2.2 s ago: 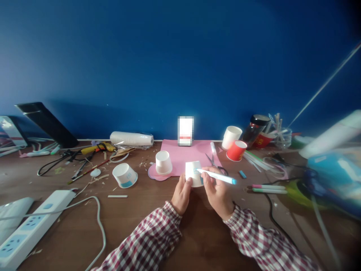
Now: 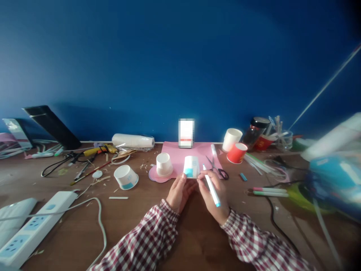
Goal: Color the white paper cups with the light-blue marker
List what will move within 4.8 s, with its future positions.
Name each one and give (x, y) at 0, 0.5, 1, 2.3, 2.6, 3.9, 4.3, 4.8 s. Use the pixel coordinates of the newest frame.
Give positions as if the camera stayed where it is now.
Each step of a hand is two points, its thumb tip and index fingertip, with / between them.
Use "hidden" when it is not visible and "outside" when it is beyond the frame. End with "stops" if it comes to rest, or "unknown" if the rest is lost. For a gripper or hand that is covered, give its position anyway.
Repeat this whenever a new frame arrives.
light-blue marker: (212, 190) (214, 192) (209, 200) (210, 190) (208, 194) (207, 194) (208, 192) (210, 190)
white paper cup with blue patch: (191, 167) (193, 167) (187, 173) (185, 174) hidden (185, 174) stops
left hand: (187, 173)/(192, 173) (196, 183)/(195, 175) (190, 179)/(190, 181) (188, 176)/(186, 181) unknown
right hand: (202, 179)/(201, 176) (202, 179)/(201, 177) (197, 185)/(195, 186) (197, 188)/(194, 188) (195, 191)/(192, 191) (195, 191)/(192, 191) (196, 190)/(193, 190) (198, 188)/(195, 188)

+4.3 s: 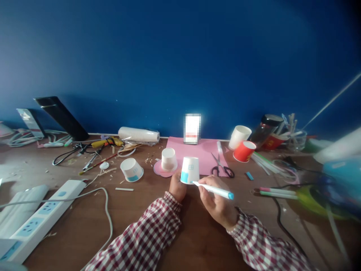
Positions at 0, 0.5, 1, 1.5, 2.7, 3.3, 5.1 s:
light-blue marker: (214, 190) (216, 187) (217, 185) (219, 183) (226, 178) (222, 178) (128, 151)
white paper cup with blue patch: (190, 170) (189, 170) (188, 169) (187, 170) (187, 167) (195, 174) (115, 158)
left hand: (193, 175)/(192, 178) (193, 174)/(191, 178) (193, 173)/(190, 177) (192, 171)/(191, 178) (193, 170)/(191, 170) (195, 177)/(196, 170) unknown
right hand: (202, 186)/(199, 186) (203, 184)/(201, 185) (205, 183)/(203, 184) (207, 181)/(204, 182) (214, 173)/(210, 168) (214, 172)/(212, 162) (108, 158)/(117, 139)

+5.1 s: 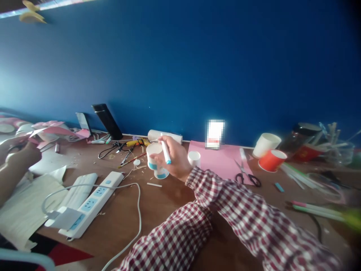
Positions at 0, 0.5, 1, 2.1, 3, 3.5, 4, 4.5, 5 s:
light-blue marker: (166, 151) (161, 160) (198, 144) (232, 156) (261, 175) (248, 188) (242, 192) (259, 184) (263, 186)
white paper cup with blue patch: (154, 156) (156, 165) (159, 168) stops
white paper cup: (194, 159) (194, 159) (193, 162) (212, 160) (234, 167) (225, 172) (217, 172) (225, 181) (227, 171)
right hand: (151, 155)/(158, 140) (152, 165)/(154, 152) (187, 148)/(192, 139) (219, 156)/(224, 146) (251, 168)/(253, 162) (231, 185)/(245, 173) (232, 188)/(234, 178) (245, 178)/(250, 170) (249, 175)/(254, 172)

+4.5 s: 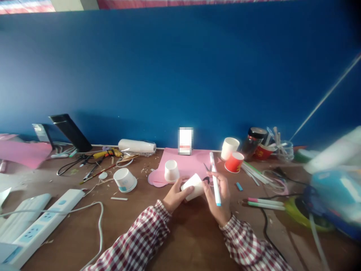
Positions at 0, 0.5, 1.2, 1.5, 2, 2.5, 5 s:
light-blue marker: (216, 187) (219, 188) (214, 187) (218, 184) (225, 187) (211, 188) (213, 193)
white paper cup: (193, 187) (194, 177) (197, 183) (200, 181) (206, 181) (198, 188) (191, 185)
left hand: (194, 186)/(191, 179) (196, 183)/(193, 172) (200, 193)/(193, 176) (198, 190)/(192, 173) (182, 184)/(180, 173) (194, 187)/(197, 178) (182, 176)/(192, 180)
right hand: (205, 182)/(210, 174) (207, 179)/(213, 176) (201, 184)/(210, 176) (210, 179)/(213, 174) (215, 175)/(213, 171) (201, 183)/(206, 176) (202, 191)/(199, 190)

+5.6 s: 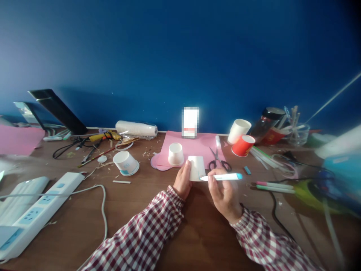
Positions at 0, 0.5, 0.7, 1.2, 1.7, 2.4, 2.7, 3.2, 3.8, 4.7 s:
light-blue marker: (223, 177) (226, 177) (225, 177) (225, 177) (228, 174) (229, 173) (230, 173) (230, 180) (219, 184) (222, 178)
right hand: (211, 177)/(207, 178) (213, 174)/(210, 175) (213, 174)/(210, 174) (213, 174)/(210, 176) (215, 172)/(212, 174) (217, 171)/(214, 171) (217, 173)/(214, 177) (217, 175)/(213, 172) (207, 181)/(204, 180) (209, 176)/(205, 175)

